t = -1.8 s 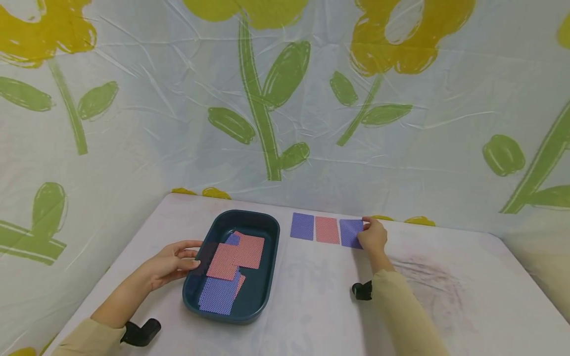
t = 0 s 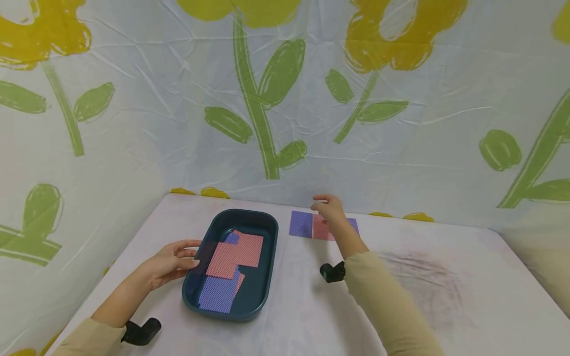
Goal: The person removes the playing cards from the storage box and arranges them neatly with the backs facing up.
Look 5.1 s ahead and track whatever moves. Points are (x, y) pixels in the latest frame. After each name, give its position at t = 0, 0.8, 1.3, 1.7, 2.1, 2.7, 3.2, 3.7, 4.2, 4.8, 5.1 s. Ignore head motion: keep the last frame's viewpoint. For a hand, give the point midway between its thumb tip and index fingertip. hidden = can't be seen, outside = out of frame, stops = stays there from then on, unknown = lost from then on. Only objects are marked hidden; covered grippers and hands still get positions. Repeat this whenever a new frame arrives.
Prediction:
red-backed playing card: (249, 250) (249, 250) (249, 250) (248, 253) (247, 254) (242, 250) (241, 247) (238, 245) (237, 241) (239, 236) (241, 235)
right hand: (322, 202) (263, 210) (253, 224) (252, 244) (254, 246) (251, 243) (256, 240) (253, 238) (251, 234) (256, 228) (257, 226)

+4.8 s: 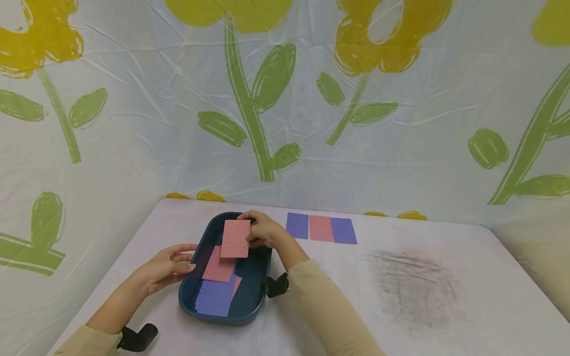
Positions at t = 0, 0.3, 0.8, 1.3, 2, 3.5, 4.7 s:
red-backed playing card: (235, 238) (236, 237) (243, 233) (259, 227) (286, 226) (349, 236) (366, 230)
right hand: (251, 230) (253, 228) (258, 223) (274, 217) (301, 217) (364, 228) (382, 223)

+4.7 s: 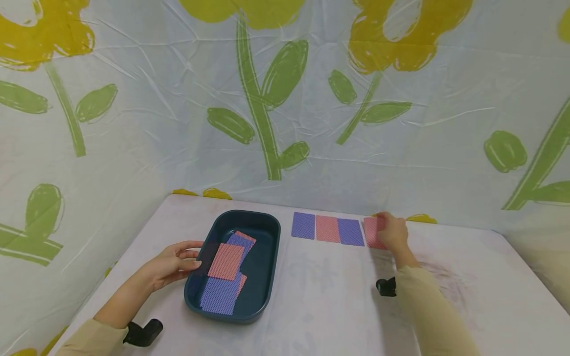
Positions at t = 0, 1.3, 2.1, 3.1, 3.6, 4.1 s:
right hand: (391, 225) (388, 228) (364, 210) (297, 208) (278, 211) (255, 218)

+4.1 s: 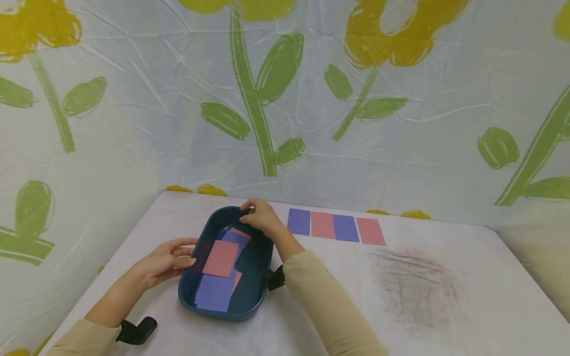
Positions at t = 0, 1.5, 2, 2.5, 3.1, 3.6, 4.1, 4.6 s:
red-backed playing card: (220, 258) (218, 260) (217, 260) (217, 262) (218, 258) (219, 256) (221, 251) (229, 245)
right hand: (250, 215) (236, 257) (236, 258) (235, 254) (234, 246) (233, 243) (237, 238) (246, 233)

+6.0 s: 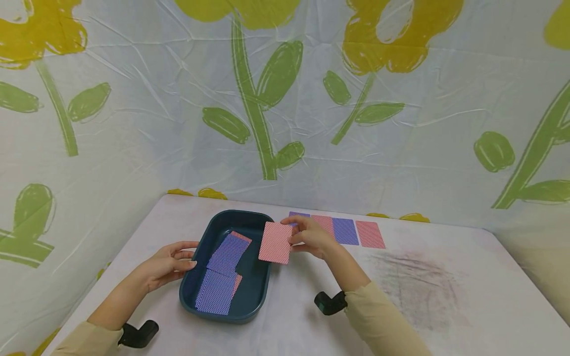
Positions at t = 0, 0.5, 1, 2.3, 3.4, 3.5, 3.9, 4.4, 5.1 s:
red-backed playing card: (276, 242) (286, 248) (294, 254) (298, 253) stops
right hand: (294, 232) (303, 238) (311, 243) (311, 245) (299, 235) (297, 233) (285, 226) (264, 226) (242, 240)

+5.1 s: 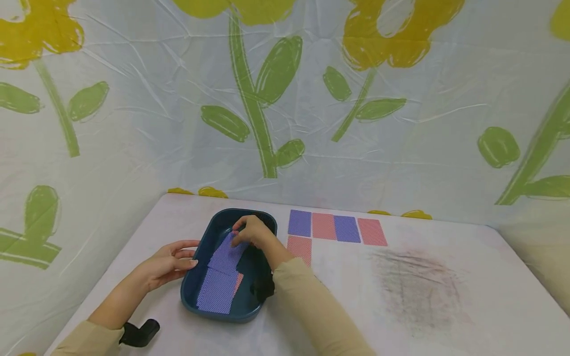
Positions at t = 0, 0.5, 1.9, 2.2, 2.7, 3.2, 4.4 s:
blue-backed playing card: (225, 256) (224, 255) (223, 252) (222, 251) (222, 250) (221, 248) (242, 242)
right hand: (242, 239) (241, 249) (244, 242) (243, 241) (241, 239) (240, 234) (262, 228)

